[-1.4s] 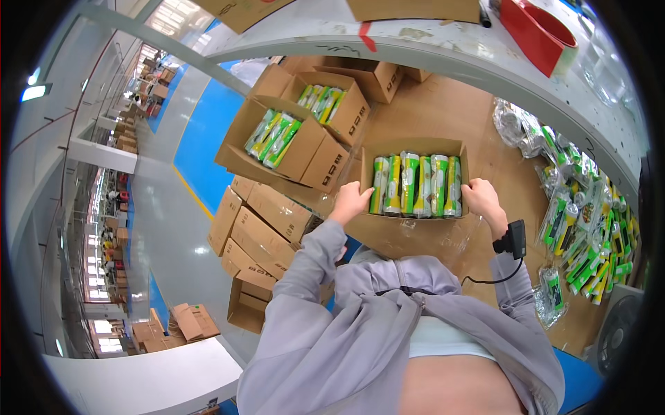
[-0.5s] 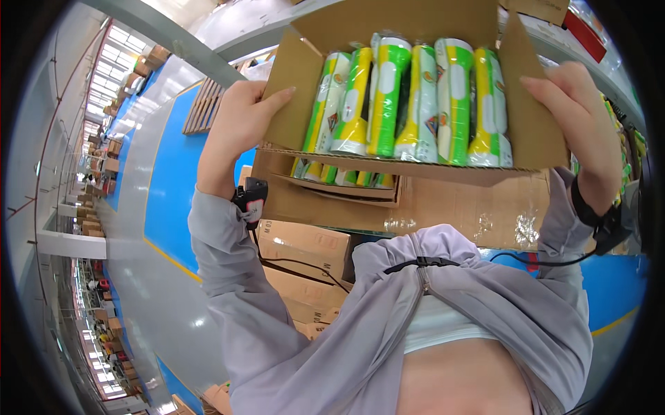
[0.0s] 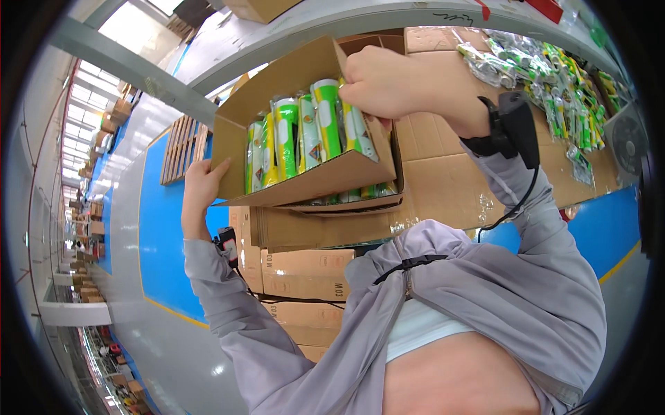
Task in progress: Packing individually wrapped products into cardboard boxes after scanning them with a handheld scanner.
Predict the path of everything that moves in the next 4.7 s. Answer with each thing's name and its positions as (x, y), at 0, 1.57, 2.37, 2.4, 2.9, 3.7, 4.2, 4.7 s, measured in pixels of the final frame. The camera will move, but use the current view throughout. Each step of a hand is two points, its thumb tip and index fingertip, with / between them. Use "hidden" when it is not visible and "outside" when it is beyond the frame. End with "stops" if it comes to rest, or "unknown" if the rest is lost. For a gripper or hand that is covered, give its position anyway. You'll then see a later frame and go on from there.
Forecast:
open cardboard box full of flashlights: (303, 130) (337, 131) stops
open brown cardboard box: hidden outside (549, 131) (544, 135) (528, 151) stops
green flashlight in plastic wrap: (580, 164) (580, 164) (580, 164) (580, 164) (580, 164) (569, 166) (583, 159) (598, 145)

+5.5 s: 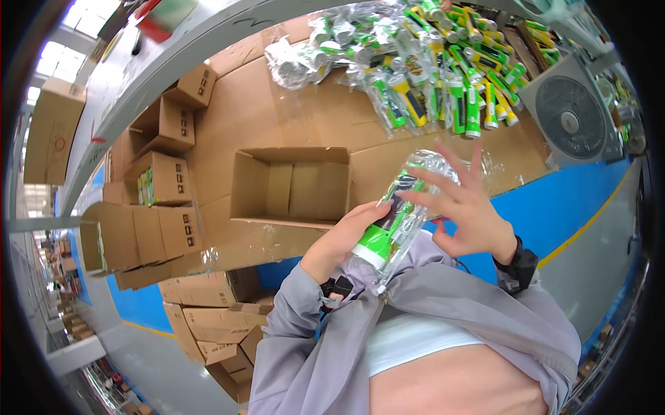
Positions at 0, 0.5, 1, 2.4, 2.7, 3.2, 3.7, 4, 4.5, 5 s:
open brown cardboard box: (291, 187) (291, 187) (309, 190) (289, 218) (303, 195) (317, 187) (315, 190) (318, 191) (313, 193) (312, 192)
green flashlight in plastic wrap: (395, 216) (294, 182) (290, 196) (261, 190) stops
yellow flashlight in plastic wrap: (409, 101) (409, 101) (409, 101) (409, 101) (405, 106) (422, 120) (291, 209) (313, 195) (308, 192) (320, 189)
left hand: (387, 204)/(401, 207) (241, 191)/(224, 180) (285, 220)/(279, 195) (246, 255)/(246, 245) (264, 240)/(263, 233) (277, 212)/(278, 201) (281, 214)/(281, 199) (283, 215)/(286, 199) stops
right hand: (439, 221)/(416, 187) (336, 200)/(334, 173) (295, 197)/(308, 196) (413, 119)/(423, 96) (400, 126)/(418, 116) (430, 120)/(422, 106) (324, 206)/(298, 189) (332, 193)/(313, 195) (323, 181)/(312, 170) (319, 220)/(333, 209)

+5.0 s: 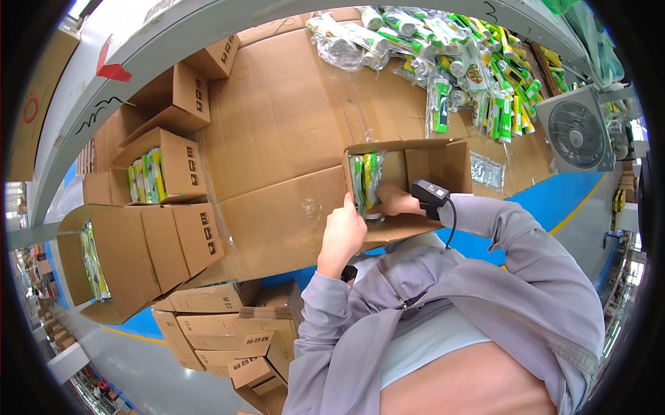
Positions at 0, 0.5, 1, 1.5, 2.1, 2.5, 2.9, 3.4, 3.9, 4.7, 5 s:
open brown cardboard box: (407, 189) (399, 189) (399, 189) (401, 189) (404, 178) (404, 188) (407, 186) (401, 189) (401, 188) (395, 192) (394, 196)
green flashlight in plastic wrap: (439, 106) (439, 106) (437, 96) (500, 118) (400, 173) (396, 186) (390, 185) (385, 188) (385, 189) (391, 186) (391, 186)
right hand: (369, 215)/(380, 204) (383, 194)/(380, 196) (414, 119)/(443, 86) (507, 113)/(488, 105) (394, 177)/(405, 166) (394, 190)/(408, 189) (388, 192)/(394, 179) (380, 196)/(383, 194) (380, 195)/(393, 186) (470, 78)/(476, 67) (458, 73)/(475, 61)

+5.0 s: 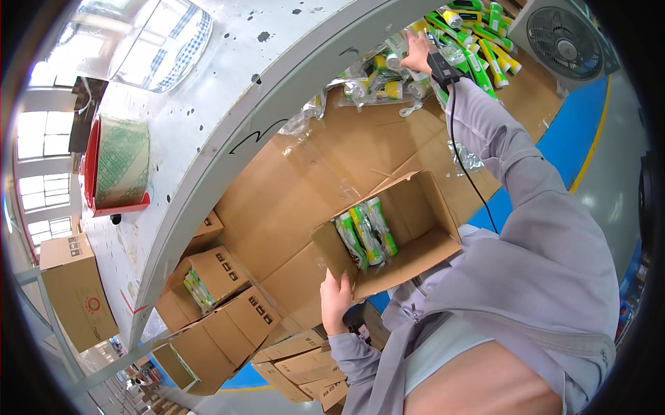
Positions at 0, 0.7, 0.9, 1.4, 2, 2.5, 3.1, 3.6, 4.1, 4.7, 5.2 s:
open brown cardboard box: (387, 234) (381, 258) (372, 268) (365, 266) (355, 263) (353, 264) (358, 257) (372, 250) (367, 304) stops
yellow flashlight in plastic wrap: (401, 48) (386, 100) (411, 114) (402, 221) (403, 208) (403, 209) (401, 211) (397, 218) (382, 233) (358, 314) (339, 311)
left hand: (344, 272)/(340, 261) (345, 267)/(341, 257) (345, 265)/(341, 256) (348, 263)/(345, 254) (352, 262)/(346, 251) (352, 263)/(346, 252) (351, 266)/(346, 259) (347, 268)/(341, 261) (342, 268)/(312, 256) (358, 316)/(333, 288) (337, 322)/(312, 284)
right hand: (401, 60)/(409, 34) (408, 118)/(404, 97) (410, 143)/(405, 124) (408, 207)/(405, 207) (393, 207)/(411, 202) (392, 208)/(405, 192) (403, 229)/(393, 193) (376, 192)/(387, 188) (396, 236)/(402, 230) (421, 271)/(402, 261) (370, 301)/(370, 272)

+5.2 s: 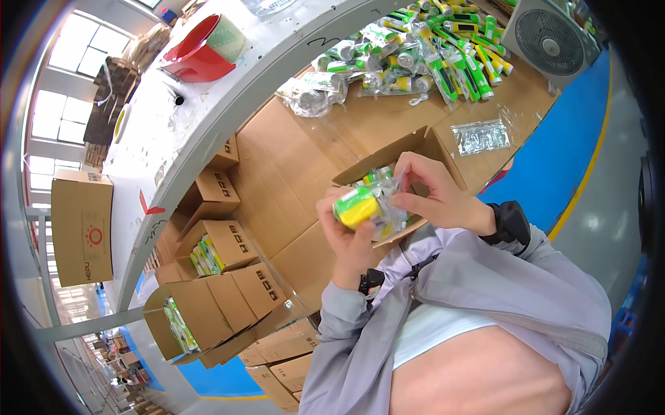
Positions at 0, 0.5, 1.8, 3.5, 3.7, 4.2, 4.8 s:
open brown cardboard box: (400, 176) (400, 176) (394, 182) (407, 187) (404, 191) (395, 194) (393, 195)
yellow flashlight in plastic wrap: (366, 207) (422, 177) (409, 194) stops
green flashlight in plastic wrap: (442, 79) (442, 79) (442, 79) (463, 157) (487, 129) (419, 166) (420, 173)
left hand: (362, 225)/(340, 188) (351, 189)/(318, 181) (359, 221)/(341, 203) (351, 218)/(339, 206) (352, 217)/(340, 204) stops
right hand: (393, 207)/(392, 181) (414, 177)/(422, 162) (408, 202)/(415, 194) (478, 170)/(481, 158) (496, 153)/(504, 139) (434, 175)/(435, 169) (425, 194)/(434, 187)

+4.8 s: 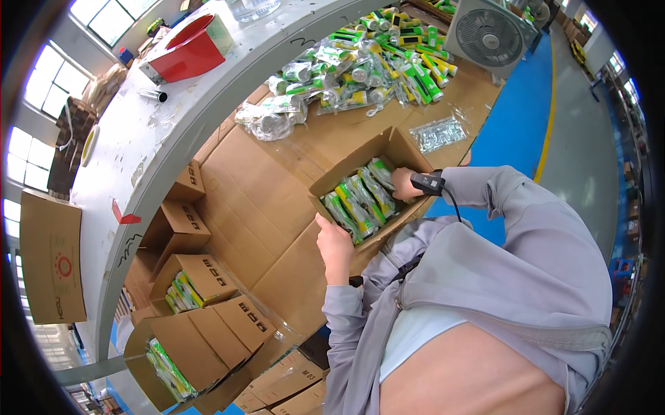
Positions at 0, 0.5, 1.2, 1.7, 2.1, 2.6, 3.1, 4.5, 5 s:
open brown cardboard box: (372, 188) (379, 184) (369, 206) (371, 203) (370, 195) stops
green and yellow flashlight in plastic wrap: (415, 84) (415, 84) (411, 81) (422, 95) (427, 78) (402, 183) (405, 175) stops
left hand: (334, 224)/(316, 214) (339, 221)/(324, 210) (327, 236)/(313, 229) (329, 233)/(315, 224) stops
right hand: (396, 195)/(402, 188) (419, 202)/(414, 196) (407, 102)/(417, 81) (420, 98)/(418, 99) (427, 99)/(412, 96) (397, 169)/(389, 181) (397, 169)/(393, 168) (396, 180)/(399, 175) (425, 175)/(420, 173)

